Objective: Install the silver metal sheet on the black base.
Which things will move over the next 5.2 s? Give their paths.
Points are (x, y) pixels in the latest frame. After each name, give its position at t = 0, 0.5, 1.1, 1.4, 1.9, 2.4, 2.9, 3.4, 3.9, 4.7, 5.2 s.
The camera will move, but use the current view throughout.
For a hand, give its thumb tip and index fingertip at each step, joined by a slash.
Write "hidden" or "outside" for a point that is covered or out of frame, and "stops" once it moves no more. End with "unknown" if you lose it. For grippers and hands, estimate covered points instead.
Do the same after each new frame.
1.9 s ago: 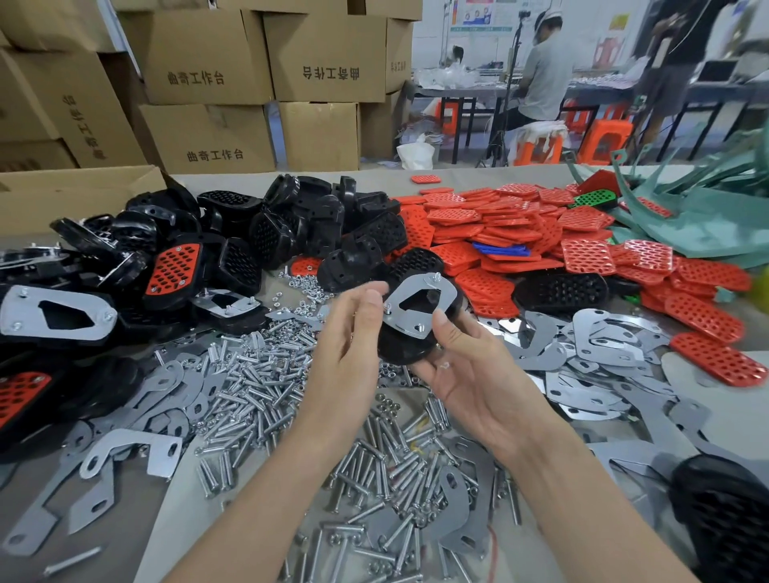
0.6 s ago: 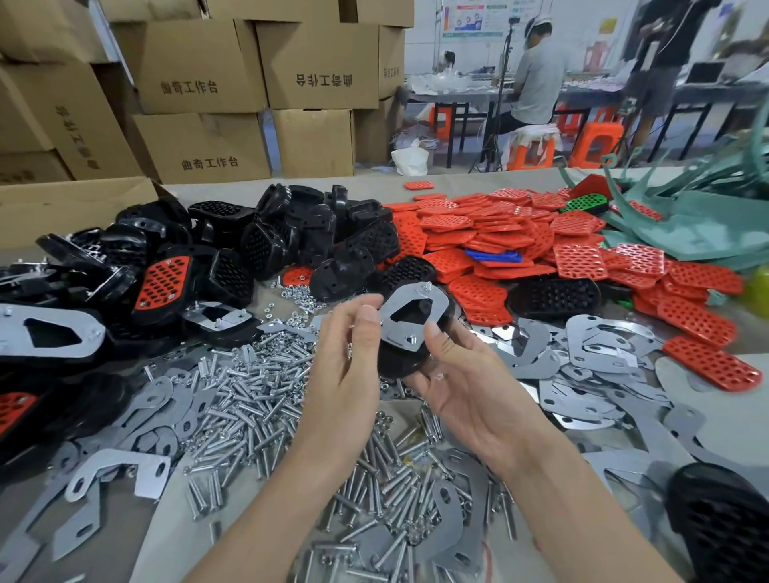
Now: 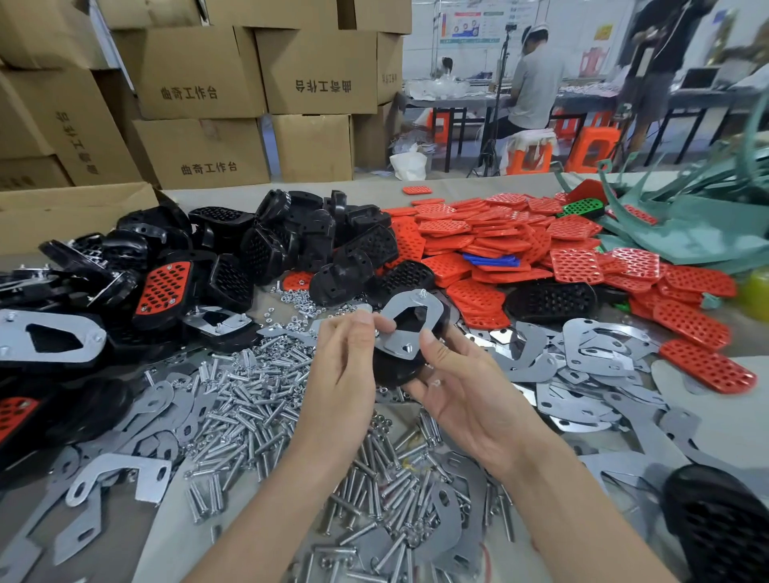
black base with silver metal sheet: (406, 333) (408, 331) (406, 336) (406, 336) (408, 341) (409, 340) (440, 324) (445, 321) (434, 317) (414, 326) (405, 327)
left hand: (365, 313)/(399, 321) (361, 311)/(387, 321) (364, 310)/(400, 331) (359, 311)/(393, 334) (369, 316)/(388, 341) (381, 320)/(400, 358) (389, 374)/(398, 365) (397, 374)/(401, 365) (382, 365)/(380, 358) (378, 332)/(384, 329) (404, 345)/(393, 353)
right hand: (413, 330)/(395, 309) (418, 329)/(396, 308) (414, 333)/(394, 313) (413, 335)/(394, 313) (403, 346)/(393, 320) (398, 352)/(393, 323) (453, 327)/(434, 306) (455, 347)/(439, 300) (428, 344)/(427, 297) (410, 359)/(407, 306) (399, 368)/(391, 315)

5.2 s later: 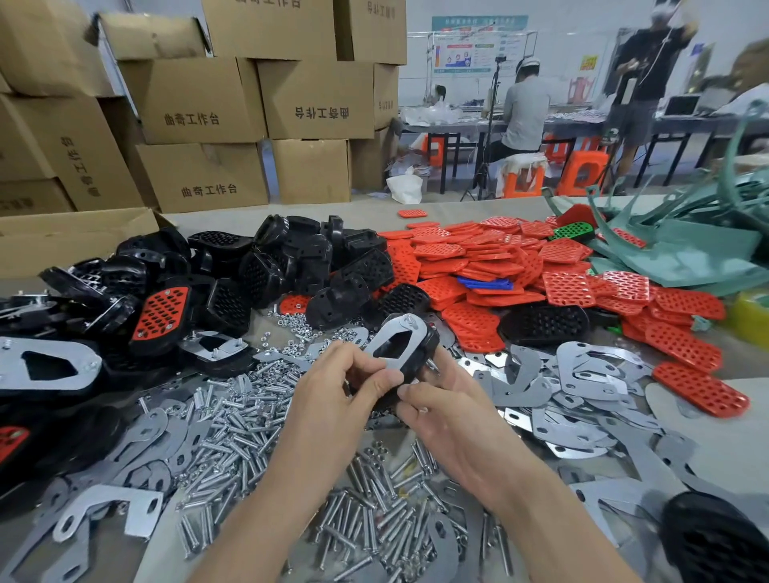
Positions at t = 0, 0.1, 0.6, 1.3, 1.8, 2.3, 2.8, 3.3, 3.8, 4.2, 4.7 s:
left hand: (398, 371)/(388, 379) (397, 372)/(384, 384) (410, 379)/(402, 381) (406, 374)/(412, 352) (414, 372)/(408, 356) (407, 372)/(408, 370) (401, 373)/(420, 364) (409, 391)/(420, 367) (413, 387)/(421, 359) (413, 384)/(416, 358) (416, 391)/(424, 367)
right hand: (394, 394)/(386, 340) (396, 392)/(385, 342) (410, 357)/(398, 332) (419, 356)/(404, 335) (417, 354)/(403, 330) (414, 356)/(401, 338) stops

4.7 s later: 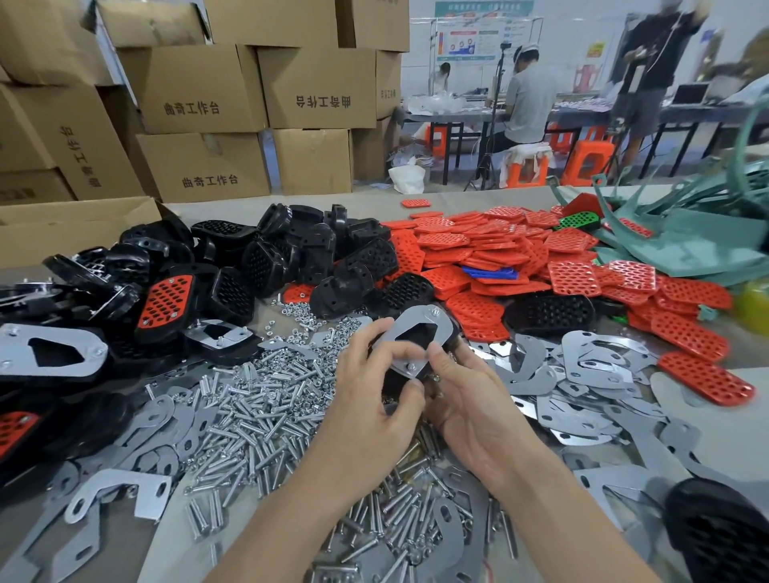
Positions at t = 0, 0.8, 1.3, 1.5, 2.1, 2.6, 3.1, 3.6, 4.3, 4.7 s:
left hand: (422, 378)/(430, 354) (421, 379)/(427, 366) (424, 380)/(427, 349) (427, 381)/(433, 371) (431, 383)/(437, 373) (428, 389)/(436, 370) (425, 387)/(435, 359) (429, 392)/(434, 377) (400, 373)/(412, 373) (426, 373)/(413, 378)

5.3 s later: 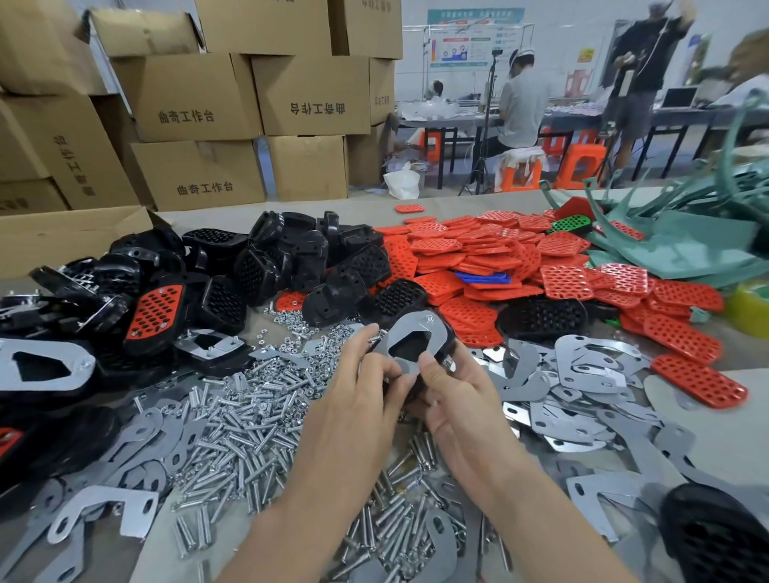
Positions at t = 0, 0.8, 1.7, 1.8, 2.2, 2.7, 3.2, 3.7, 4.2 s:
black base with silver metal sheet: (416, 345) (419, 332) (414, 329) (393, 330) (231, 343) (153, 358) (87, 346) (94, 351) (87, 349)
left hand: (415, 379)/(399, 385) (407, 367)/(408, 394) (398, 365)/(405, 384) (371, 364)/(394, 393) (283, 397)/(269, 494) (151, 462)/(134, 466) (51, 415)/(44, 410) (66, 392)/(90, 428) (59, 423)/(66, 404)
right hand: (418, 355)/(409, 332) (420, 356)/(428, 302) (414, 358)/(425, 298) (395, 364)/(406, 303) (263, 401)/(213, 290) (187, 399)/(164, 303) (108, 372)/(82, 326) (105, 372)/(89, 311) (94, 372)/(66, 319)

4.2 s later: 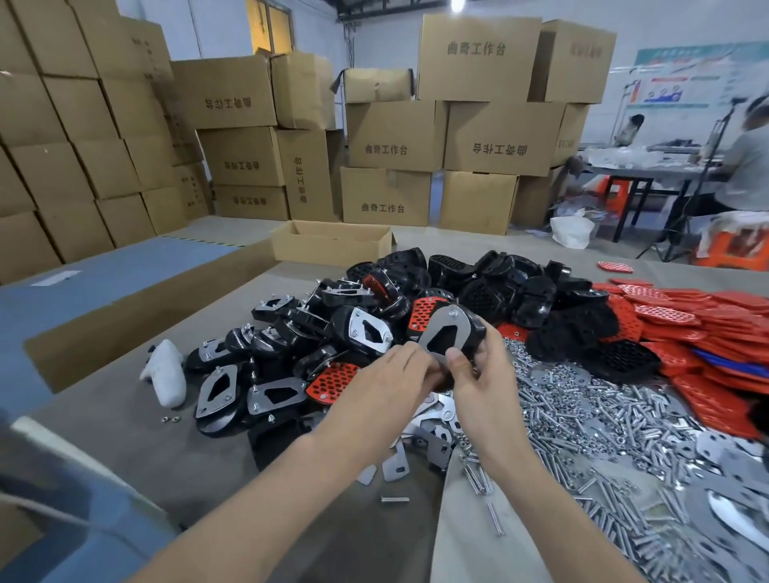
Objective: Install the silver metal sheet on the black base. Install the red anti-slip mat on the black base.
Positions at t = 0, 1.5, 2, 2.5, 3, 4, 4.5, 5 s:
black base with silver metal sheet: (451, 337) hidden (332, 306) (332, 306) hidden hidden hidden hidden
black perforated base: (556, 340) (563, 337) (658, 385) outside outside (767, 407) outside (690, 385)
black perforated base: (622, 362) (622, 362) (622, 362) (622, 362) (625, 363) (567, 369) hidden hidden
red anti-slip mat: hidden hidden hidden hidden hidden (675, 357) (675, 369) (644, 390)
left hand: (435, 377)/(433, 366) (565, 339)/(531, 326) (630, 368)/(645, 351) (684, 383)/(699, 321) (628, 366)/(599, 344) (673, 367)/(653, 341) (674, 364)/(650, 356) (646, 399)/(642, 392)
right hand: (452, 352)/(454, 317) (648, 361)/(648, 347) (660, 353)/(624, 364) outside/(758, 383) outside (768, 427)/(758, 394) outside/(767, 386) (689, 414)/(690, 378)

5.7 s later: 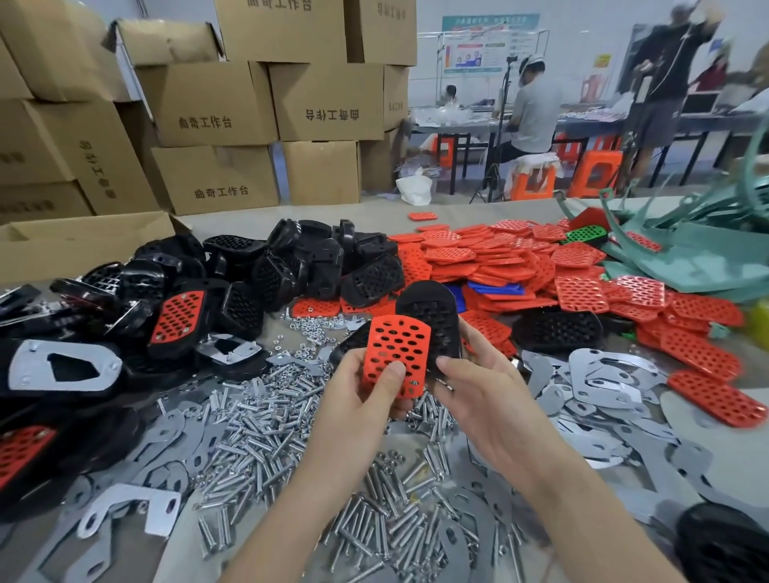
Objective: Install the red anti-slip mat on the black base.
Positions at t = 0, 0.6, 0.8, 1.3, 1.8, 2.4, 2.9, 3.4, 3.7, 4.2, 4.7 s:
black perforated base: (429, 325) (445, 348) (454, 351) (444, 381) (425, 366) (415, 362) (405, 364) (416, 364) (410, 370) stops
red anti-slip mat: (396, 356) (361, 328) (369, 330) (410, 359) (386, 349) (403, 352) (399, 352) (406, 350) (406, 351) (407, 353) (403, 348)
left hand: (398, 362)/(397, 359) (361, 338)/(364, 329) (368, 336)/(367, 328) (410, 362)/(413, 354) (382, 359)/(388, 350) (398, 360)/(400, 349) (396, 360)/(387, 339) (415, 368)/(415, 353) (413, 371)/(403, 354) (408, 365)/(405, 353) (405, 364)/(400, 352)
right hand: (433, 364)/(428, 319) (456, 339)/(440, 324) (465, 337)/(453, 323) (456, 330)/(428, 336) (463, 329)/(419, 334) (439, 345)/(406, 331) (423, 351)/(397, 324) (437, 351)/(413, 321) (420, 369)/(407, 329) (423, 378)/(407, 334) (422, 359)/(404, 327)

